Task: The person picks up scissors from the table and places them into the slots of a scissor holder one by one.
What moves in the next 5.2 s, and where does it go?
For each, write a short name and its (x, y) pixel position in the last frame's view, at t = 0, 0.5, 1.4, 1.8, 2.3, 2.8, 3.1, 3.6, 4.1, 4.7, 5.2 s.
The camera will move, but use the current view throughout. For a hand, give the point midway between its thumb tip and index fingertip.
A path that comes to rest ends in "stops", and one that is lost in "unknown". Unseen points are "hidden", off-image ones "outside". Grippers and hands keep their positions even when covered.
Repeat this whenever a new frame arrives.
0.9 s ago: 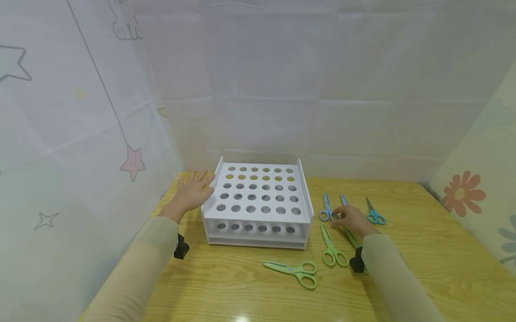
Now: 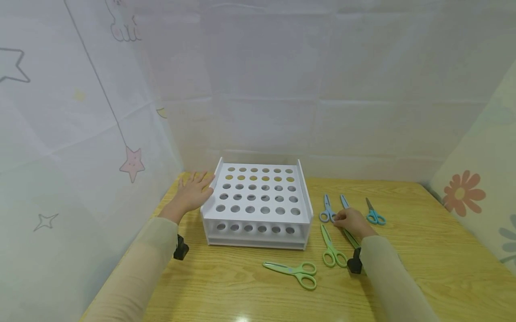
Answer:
light blue scissors: (328, 210) (330, 205) (333, 176) (331, 168) (326, 157) (319, 152) (316, 150) (312, 152) (307, 155) (303, 159) (301, 163)
right hand: (340, 225) (343, 214) (348, 186) (346, 178) (342, 167) (336, 160) (333, 157) (329, 156) (326, 155) (322, 156) (319, 157)

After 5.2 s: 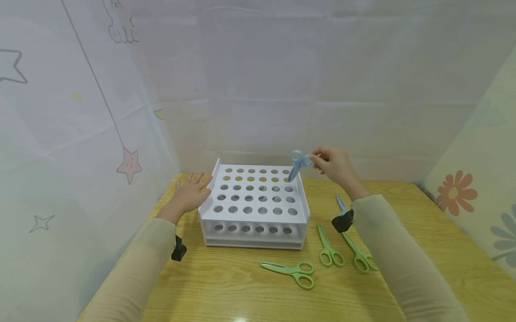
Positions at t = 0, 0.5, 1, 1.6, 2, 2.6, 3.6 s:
light blue scissors: (298, 164) (296, 168) (295, 172) (293, 177) (293, 179) (291, 184) (289, 186)
right hand: (316, 158) (314, 161) (312, 164) (309, 169) (308, 172) (305, 177) (300, 182)

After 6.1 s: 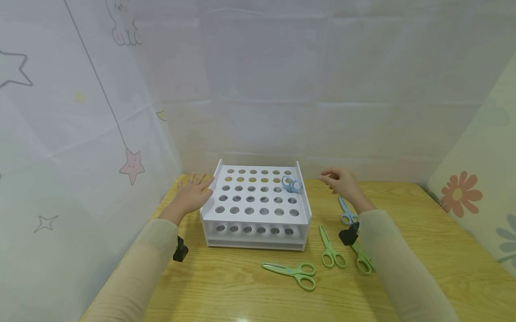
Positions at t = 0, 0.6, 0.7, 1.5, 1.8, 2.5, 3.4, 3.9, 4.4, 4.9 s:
right hand: (325, 176) (333, 181) (334, 181) (343, 186) (347, 189) (352, 194) (357, 203) (359, 209) (360, 213) (361, 216)

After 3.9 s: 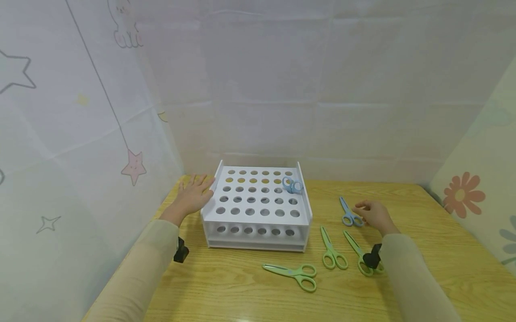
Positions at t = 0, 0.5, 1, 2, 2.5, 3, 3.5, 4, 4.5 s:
light blue scissors: (349, 214) (349, 214) (349, 214) (349, 214) (349, 214) (349, 215) (351, 211) (353, 205) (350, 196)
right hand: (361, 210) (361, 214) (362, 217) (363, 226) (364, 229) (365, 228) (368, 221) (370, 214) (367, 205)

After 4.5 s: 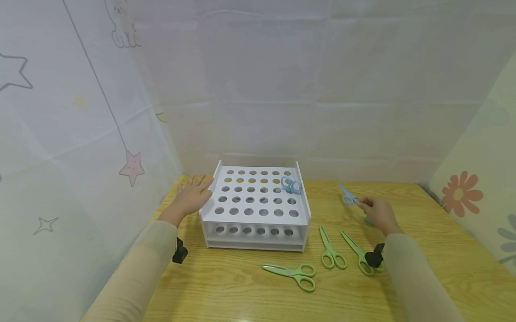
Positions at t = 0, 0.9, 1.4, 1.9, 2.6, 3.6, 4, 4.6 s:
light blue scissors: (348, 196) (344, 179) (341, 172) (336, 165) (328, 158) (318, 153) (315, 153) (311, 154)
right hand: (366, 205) (361, 189) (359, 182) (354, 175) (347, 167) (338, 160) (335, 159) (332, 158)

